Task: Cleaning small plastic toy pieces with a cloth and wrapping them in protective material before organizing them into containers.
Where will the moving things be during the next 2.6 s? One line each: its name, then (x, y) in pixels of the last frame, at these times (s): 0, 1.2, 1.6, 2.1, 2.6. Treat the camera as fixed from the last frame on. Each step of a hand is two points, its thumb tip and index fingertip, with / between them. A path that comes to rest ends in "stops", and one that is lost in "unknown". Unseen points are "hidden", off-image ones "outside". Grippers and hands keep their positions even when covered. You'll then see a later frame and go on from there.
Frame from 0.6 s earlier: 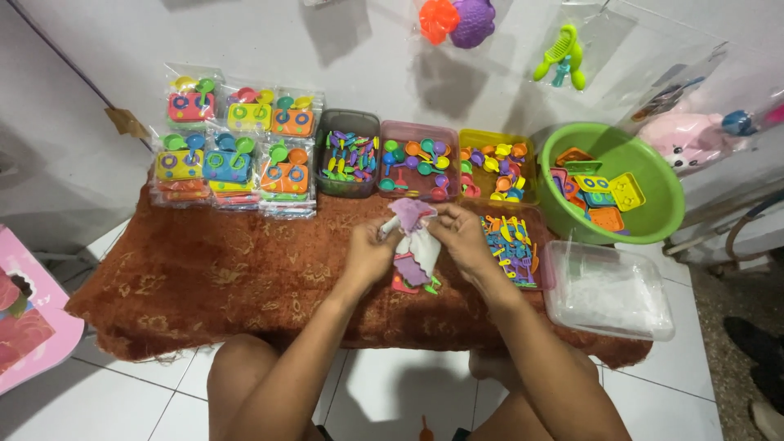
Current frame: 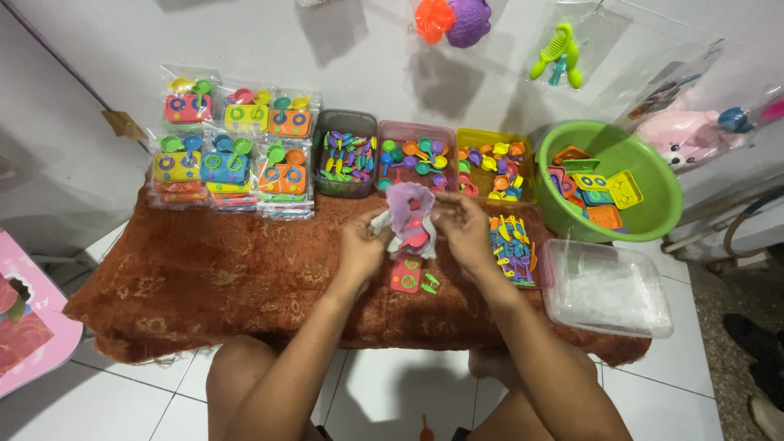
white and purple cloth: (409, 218) (322, 210) (307, 231) (329, 236) (317, 238)
bunch of small toy utensils and pans: (416, 233) (405, 239) (398, 249) stops
small clear plastic bag: hidden hidden hidden (598, 252) (563, 239)
left hand: (392, 228)/(389, 211) (302, 199)/(313, 200) (297, 204)/(259, 202) (323, 212)/(281, 199) (387, 221)/(360, 199)
right hand: (431, 216)/(438, 194) (425, 242)/(421, 238) (436, 244)/(430, 237) (607, 232)/(609, 239) (565, 229)/(575, 229)

